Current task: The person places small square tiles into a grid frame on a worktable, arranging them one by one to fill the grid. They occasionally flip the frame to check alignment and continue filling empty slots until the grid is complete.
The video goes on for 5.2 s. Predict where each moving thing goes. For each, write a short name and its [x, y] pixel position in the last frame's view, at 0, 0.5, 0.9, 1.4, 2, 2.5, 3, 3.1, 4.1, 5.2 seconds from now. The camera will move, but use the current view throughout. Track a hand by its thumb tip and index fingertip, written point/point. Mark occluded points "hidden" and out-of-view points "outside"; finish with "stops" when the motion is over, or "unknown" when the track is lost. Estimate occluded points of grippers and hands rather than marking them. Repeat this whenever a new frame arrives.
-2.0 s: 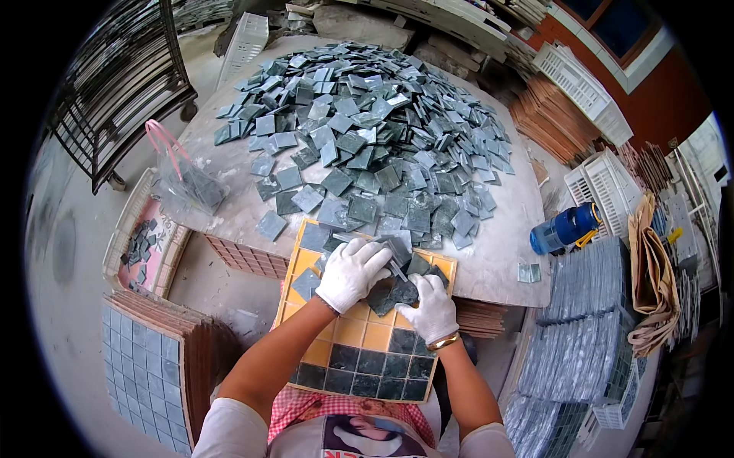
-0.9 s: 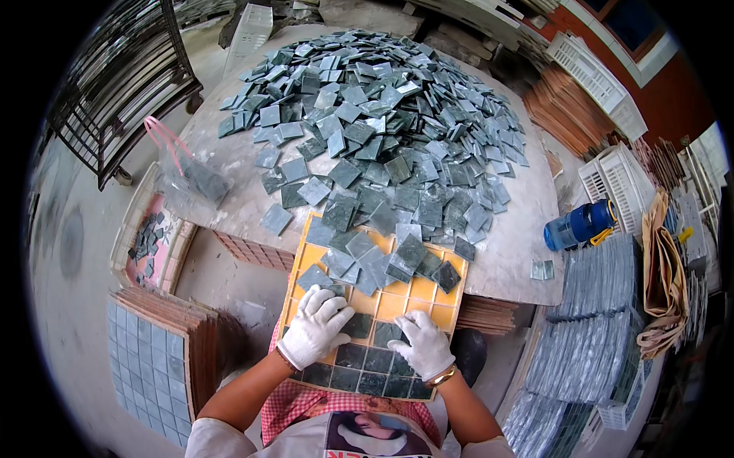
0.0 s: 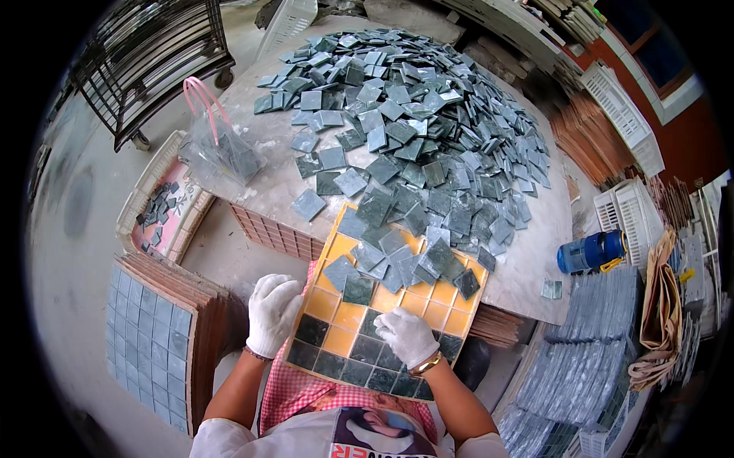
square green stone tile: [339, 273] [339, 273] [336, 275] [306, 286] [295, 298] [324, 303] [327, 309] [328, 310] [320, 305] [320, 305]
square green stone tile: [358, 290] [358, 290] [355, 289] [335, 340] stops
square green stone tile: hidden hidden hidden hidden hidden hidden [368, 255] [369, 255] [390, 275] [346, 314]
square green stone tile: hidden hidden hidden hidden hidden hidden hidden hidden [373, 256] [332, 283]
left hand: [300, 300]/[297, 289] [293, 300]/[292, 292] [329, 295]/[350, 255] [316, 305]/[305, 271] [277, 288]/[306, 292] [325, 315]/[329, 291] [322, 323]/[330, 304] [323, 322]/[330, 303] [367, 259]/[378, 244] [320, 295]/[334, 265]
right hand: [378, 332]/[379, 325] [411, 333]/[414, 323] [355, 312]/[362, 276] [340, 361]/[348, 333] [341, 359]/[343, 331] [360, 297]/[369, 272] [366, 273]/[375, 249] [368, 272]/[375, 247] [391, 289]/[394, 272] [343, 329]/[354, 299]

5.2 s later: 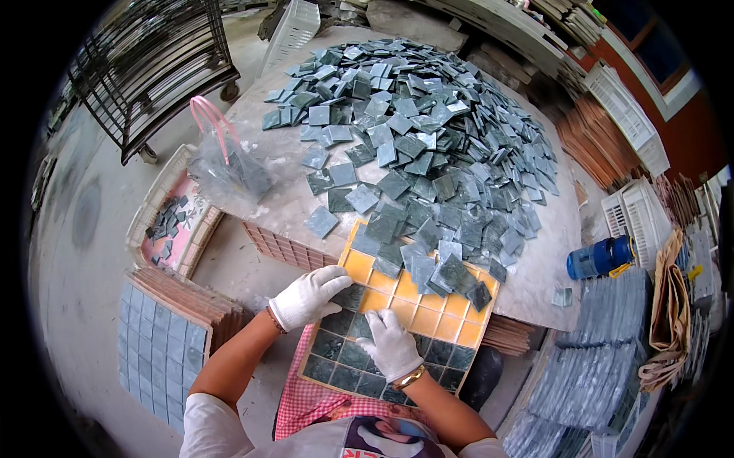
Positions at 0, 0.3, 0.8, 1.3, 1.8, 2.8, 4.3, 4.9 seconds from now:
square green stone tile: hidden hidden [388, 260] [401, 302] [396, 311] stops
square green stone tile: hidden hidden hidden [389, 252] [390, 251] [375, 304] stops
square green stone tile: [366, 240] [366, 240] [366, 240] [366, 240] [366, 240] [366, 240] [361, 268] [369, 240]
left hand: [335, 309]/[350, 280] [330, 305]/[344, 277] [335, 302]/[342, 280] [370, 296]/[378, 269] [381, 262]/[395, 231] [360, 310]/[372, 296] [349, 279]/[358, 252] [360, 252]/[367, 222]
right hand: [358, 342]/[369, 313] [364, 348]/[368, 316] [385, 269]/[391, 248] [405, 295]/[403, 283] [400, 316]/[405, 298] [417, 301]/[423, 287] [415, 312]/[418, 301] [401, 271]/[402, 259]

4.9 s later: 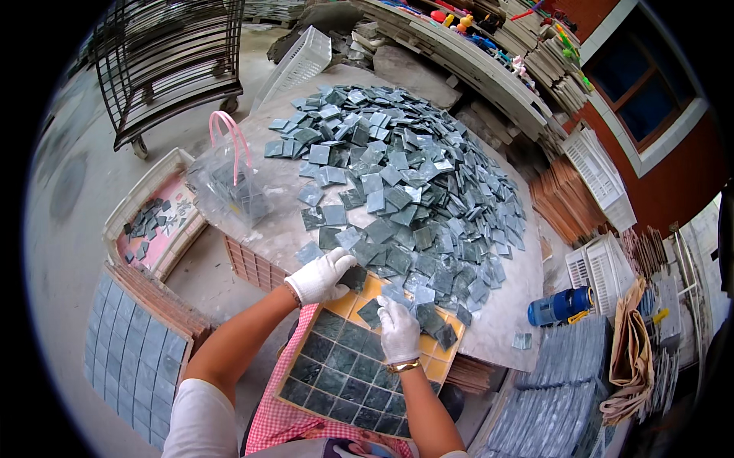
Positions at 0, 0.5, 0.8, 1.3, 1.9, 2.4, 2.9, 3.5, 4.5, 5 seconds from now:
square green stone tile: [353, 278] [335, 362] [337, 358] [323, 370] [317, 369] [339, 302] [342, 302] stops
square dark stone tile: [445, 335] [445, 335] [445, 333] [416, 323] [349, 278] stops
square green stone tile: [429, 318] [429, 318] [429, 318] [429, 318] [429, 318] [429, 318] [423, 313] [420, 362] stops
square green stone tile: hidden hidden hidden hidden hidden [436, 326] [436, 326] [436, 326] [442, 369] [435, 370]
square green stone tile: hidden hidden hidden hidden hidden hidden [388, 304] [385, 310] [387, 351] [398, 355]
left hand: [343, 287]/[354, 261] [326, 379]/[338, 352] [328, 370]/[338, 346] [310, 383]/[315, 357] [308, 384]/[312, 357] [322, 313]/[337, 291] [355, 328]/[363, 299] [392, 325]/[400, 298] [372, 363]/[374, 336] [376, 362]/[383, 338]
right hand: [380, 309]/[382, 298] [354, 320]/[359, 299] [431, 336]/[450, 318] [404, 335]/[427, 309] [348, 293]/[353, 274] [411, 356]/[413, 343] [401, 321]/[426, 304] [404, 369]/[414, 347] [427, 379]/[441, 358] [423, 371]/[430, 354]

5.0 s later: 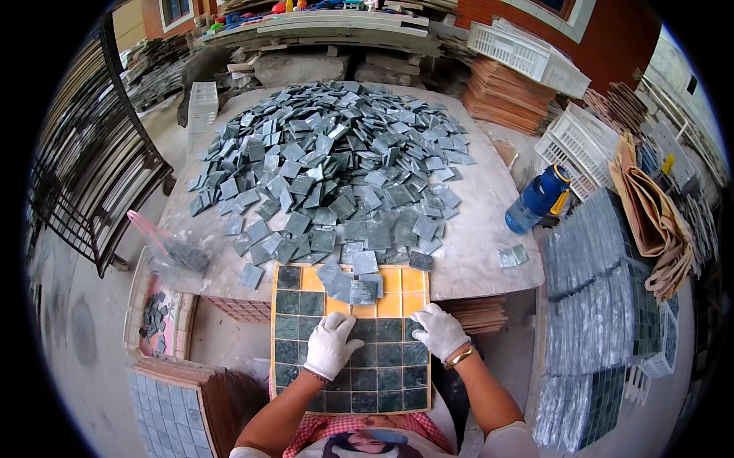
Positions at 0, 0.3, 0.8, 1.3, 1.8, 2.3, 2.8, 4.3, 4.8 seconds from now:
white-mottled square tile: [364, 292] [361, 291] [400, 288] [424, 298] [381, 386] [375, 400] stops
square green stone tile: hidden hidden hidden hidden hidden hidden [351, 352] [313, 350] [379, 347]
left hand: [360, 344]/[353, 319] [398, 400]/[397, 364] [406, 403]/[411, 363] [362, 356]/[355, 325] [343, 384]/[338, 358] [335, 387]/[330, 367] [355, 359]/[352, 341] [302, 349]/[304, 332] [374, 357]/[368, 322]
right hand: [413, 333]/[413, 314] [364, 307]/[368, 274] [397, 299]/[410, 274] [417, 310]/[426, 283] [385, 399]/[380, 375] [396, 331]/[402, 317] [388, 325]/[388, 308] [388, 348]/[389, 316] [387, 355]/[387, 324]

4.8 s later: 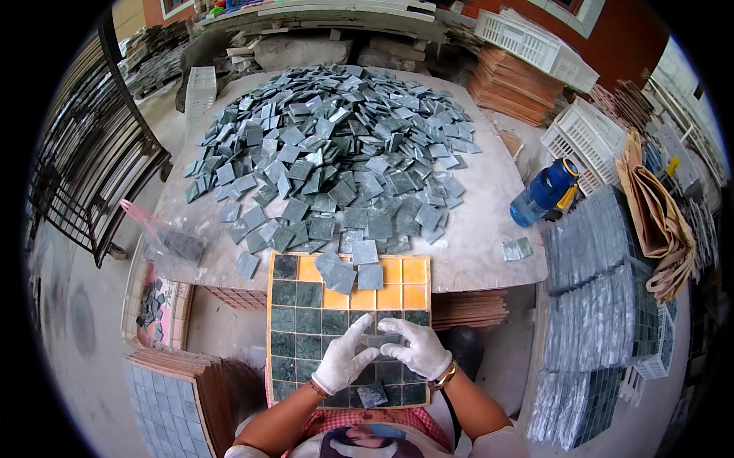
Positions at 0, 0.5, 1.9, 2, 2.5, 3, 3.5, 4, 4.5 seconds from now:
white-mottled square tile: [372, 395] [375, 396] [414, 281] [420, 273] [438, 257] [418, 264] [418, 265] hidden hidden
square green stone tile: [376, 340] [416, 291] [414, 296] stops
square grey-green tile: [370, 277] [370, 277] [370, 277] [370, 277] [370, 277] [370, 277] [370, 277] [370, 277] [394, 283]
square grey-green tile: [341, 278] [341, 278] hidden hidden hidden hidden [345, 291] [347, 289] [369, 295]
left hand: [371, 350]/[365, 314] [375, 411]/[374, 380] [391, 297]/[392, 269] [378, 292]/[380, 265] [379, 289]/[374, 262] [377, 290]/[370, 270] [345, 307]/[336, 283] [353, 306]/[339, 281] [372, 311]/[369, 282]
right hand: [384, 348]/[384, 316] [422, 284]/[422, 279] [414, 298]/[417, 262] [419, 290]/[423, 258] [457, 255]/[430, 259] [425, 261]/[421, 249] [425, 257]/[420, 248] [390, 286]/[390, 258] [402, 272]/[395, 265]

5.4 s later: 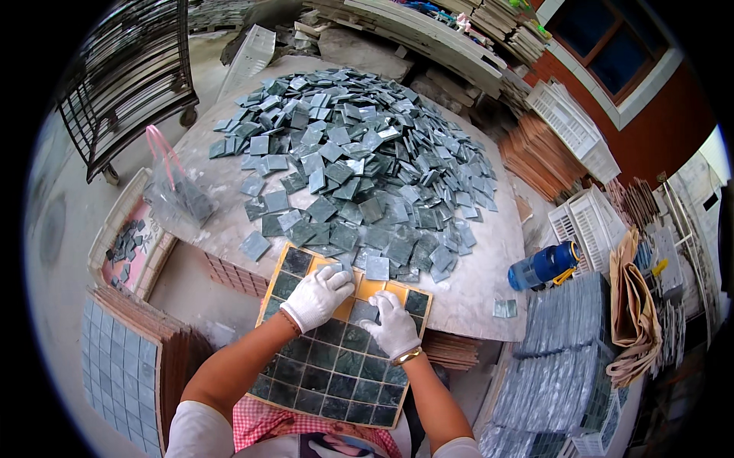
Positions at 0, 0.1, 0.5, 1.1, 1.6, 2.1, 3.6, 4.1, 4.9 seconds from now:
square grey-green tile: [336, 278] [336, 275] [326, 275] [335, 312] [338, 306] hidden [340, 306] [340, 306] hidden
square grey-green tile: [377, 268] [377, 268] [377, 268] [377, 267] [403, 291] [389, 294] hidden [390, 297] [390, 297]
square grey-green tile: [340, 272] [340, 272] [340, 272] [340, 272] [340, 272] [340, 272] [372, 290] [371, 291] hidden
square green stone tile: hidden hidden hidden hidden [398, 253] [398, 253] [398, 253] [398, 252] [357, 261]
left hand: [342, 299]/[351, 287] [334, 295]/[344, 282] [325, 296]/[321, 262] [327, 308]/[331, 303] [331, 320]/[333, 295] [334, 319]/[344, 299] [324, 328]/[327, 316] [323, 327]/[327, 316] [330, 330]/[333, 318]
right hand: [363, 321]/[373, 304] [364, 321]/[374, 309] [361, 333]/[370, 321] [376, 279]/[380, 261] [408, 285]/[407, 277] [380, 298]/[380, 276] [380, 284]/[380, 275] [389, 267]/[408, 243] [366, 259]/[366, 246]

